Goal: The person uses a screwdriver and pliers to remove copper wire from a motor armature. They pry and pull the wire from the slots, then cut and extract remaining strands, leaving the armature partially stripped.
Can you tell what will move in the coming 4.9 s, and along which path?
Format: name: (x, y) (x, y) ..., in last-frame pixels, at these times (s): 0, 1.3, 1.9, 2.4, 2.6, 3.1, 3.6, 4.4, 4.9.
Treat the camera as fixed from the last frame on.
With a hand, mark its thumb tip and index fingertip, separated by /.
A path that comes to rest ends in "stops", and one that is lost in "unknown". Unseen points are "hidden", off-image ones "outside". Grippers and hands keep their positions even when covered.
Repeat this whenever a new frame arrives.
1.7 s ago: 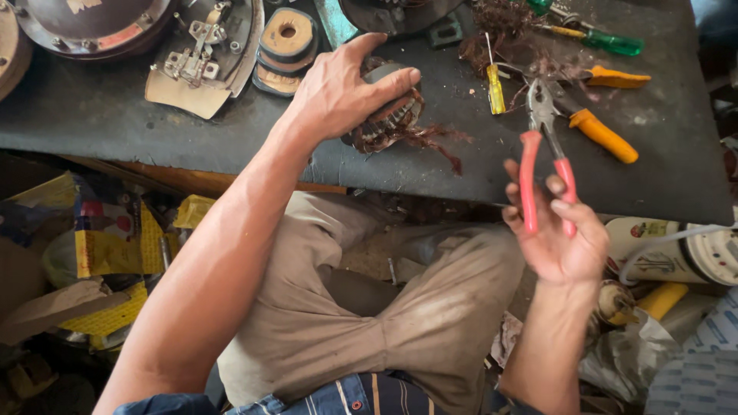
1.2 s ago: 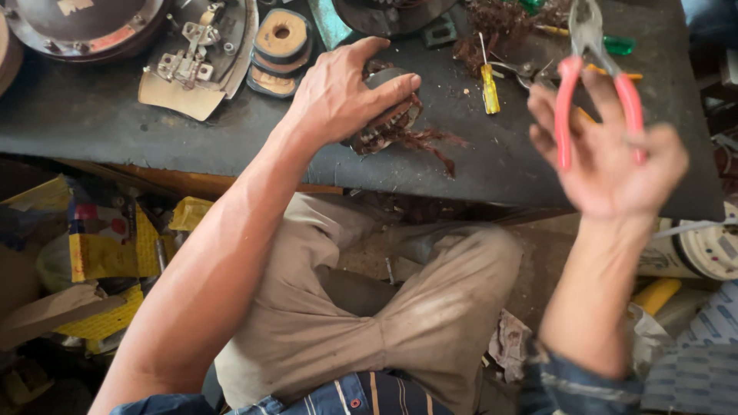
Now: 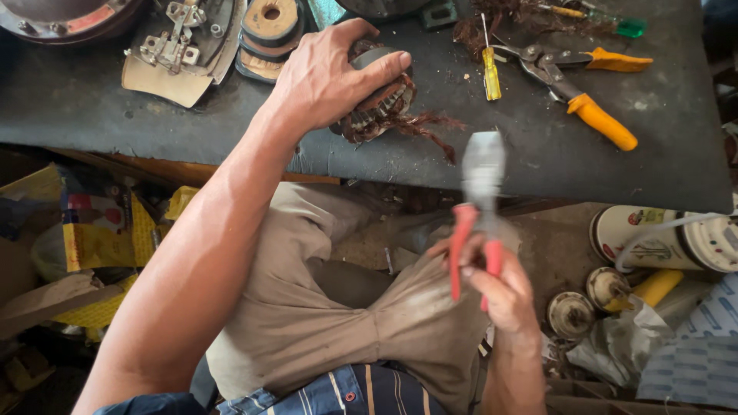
red-handled pliers: (480, 213) (382, 158) (401, 152) (391, 172) (403, 189) (405, 166) (391, 161) (395, 163) (400, 198)
left hand: (403, 64)/(366, 34) (405, 59)/(369, 15) (425, 63)/(398, 44) (403, 55)/(384, 26) (403, 57)/(380, 25) (404, 53)/outside (396, 50)/(364, 0) (413, 58)/(391, 40) (404, 80)/(391, 54)
right hand: (472, 279)/(468, 268) (411, 181)/(363, 146) (422, 201)/(412, 153) (405, 215)/(376, 174) (435, 230)/(396, 197) (452, 196)/(419, 186) (419, 184)/(393, 167) (411, 213)/(402, 179) (438, 241)/(411, 223)

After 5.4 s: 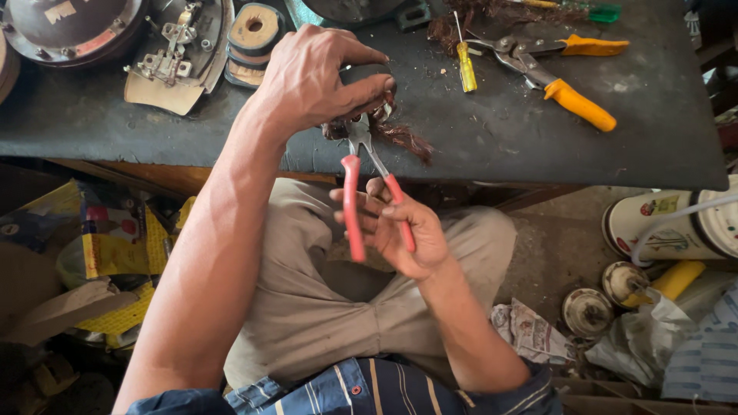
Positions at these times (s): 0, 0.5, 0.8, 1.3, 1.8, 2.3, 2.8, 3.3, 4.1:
round motor stator with copper windings: (356, 97) (362, 96) (362, 91) (362, 94) (362, 95) (356, 91) (364, 87) (368, 91) (372, 98)
red-handled pliers: (369, 175) (390, 166) (388, 167) (386, 178) (387, 179) (382, 182) (385, 188) (406, 206) (407, 196)
left hand: (387, 84)/(376, 62) (395, 78)/(384, 62) (393, 68)/(378, 56) (393, 76)/(384, 57) (397, 87)/(388, 64) (388, 68)/(381, 53) (402, 62)/(388, 46) (404, 66)/(389, 49) (408, 79)/(391, 52)
right hand: (391, 209)/(372, 188) (413, 213)/(405, 191) (394, 201)/(404, 191) (417, 210)/(405, 201) (402, 211)/(393, 197) (386, 218)/(393, 199) (396, 234)/(387, 222) (426, 262)/(401, 220) (412, 249)/(411, 238)

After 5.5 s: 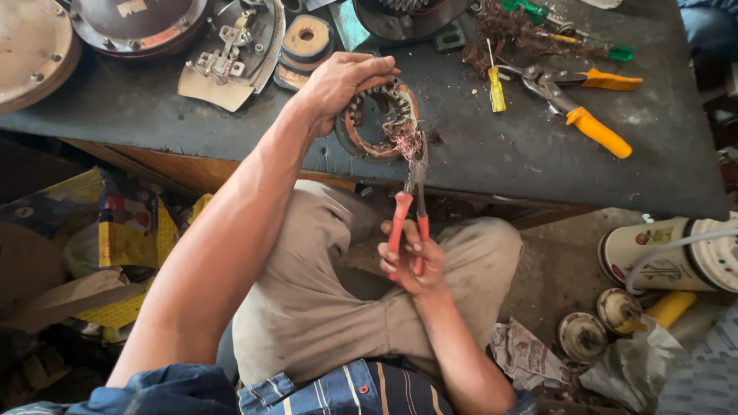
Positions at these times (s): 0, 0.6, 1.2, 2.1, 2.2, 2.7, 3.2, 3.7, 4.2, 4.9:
round motor stator with copper windings: (377, 119) (386, 130) (393, 132) (386, 126) (385, 126) (387, 124) (386, 124) (394, 131) (400, 134) (391, 123)
red-handled pliers: (413, 202) (432, 194) (441, 195) (434, 201) (434, 200) (445, 194) (445, 197) (545, 103) (542, 129) (495, 109)
tangled bundle of copper wire: (408, 138) (433, 132) (435, 139) (432, 131) (433, 131) (430, 139) (450, 127) (551, 49) (528, 70) (528, 70)
left hand: (389, 56)/(397, 69) (405, 70)/(400, 81) (424, 81)/(414, 74) (409, 71)/(403, 60) (408, 71)/(400, 63) (407, 63)/(403, 65) (406, 68)/(401, 57) (431, 91)/(414, 48) (431, 124)/(433, 54) (435, 82)/(416, 34)
right hand: (424, 240)/(418, 246) (443, 247)/(444, 196) (462, 246)/(447, 231) (444, 248)/(434, 201) (444, 245)/(435, 199) (457, 233)/(455, 197) (441, 247)/(436, 236) (528, 151)/(525, 127) (558, 179)/(538, 134) (510, 165)/(485, 136)

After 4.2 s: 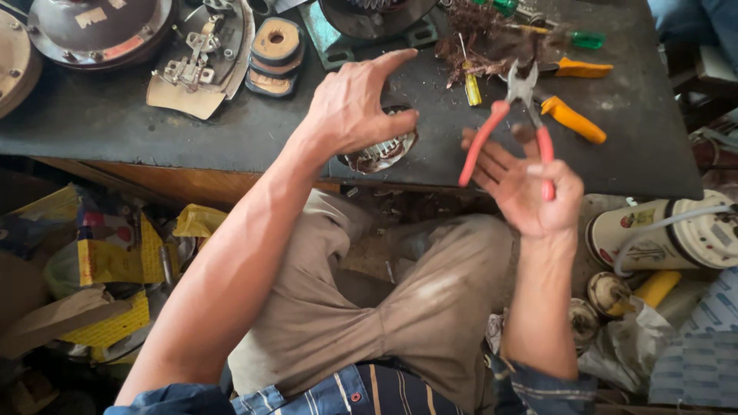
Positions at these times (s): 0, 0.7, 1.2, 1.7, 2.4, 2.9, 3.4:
round motor stator with copper windings: (379, 133) (370, 122) (377, 122) (380, 130) (371, 134) (359, 134) (364, 135)
red-handled pliers: (517, 119) (470, 101) (469, 127) (443, 112) (437, 107) stops
small yellow screwdriver: (470, 81) (470, 81) (470, 81) (470, 81) (489, 100) (462, 152) (447, 160)
left hand: (409, 120)/(407, 50) (411, 79)/(389, 32) (411, 112)/(411, 60) (418, 107)/(421, 65) (400, 133)/(367, 44) (385, 117)/(393, 67) (391, 131)/(405, 76)
right hand: (538, 168)/(516, 125) (490, 157)/(465, 129) (467, 184)/(447, 166) (446, 156)/(459, 127) (488, 109)/(484, 82) (455, 165)/(446, 145) (441, 176)/(429, 155)

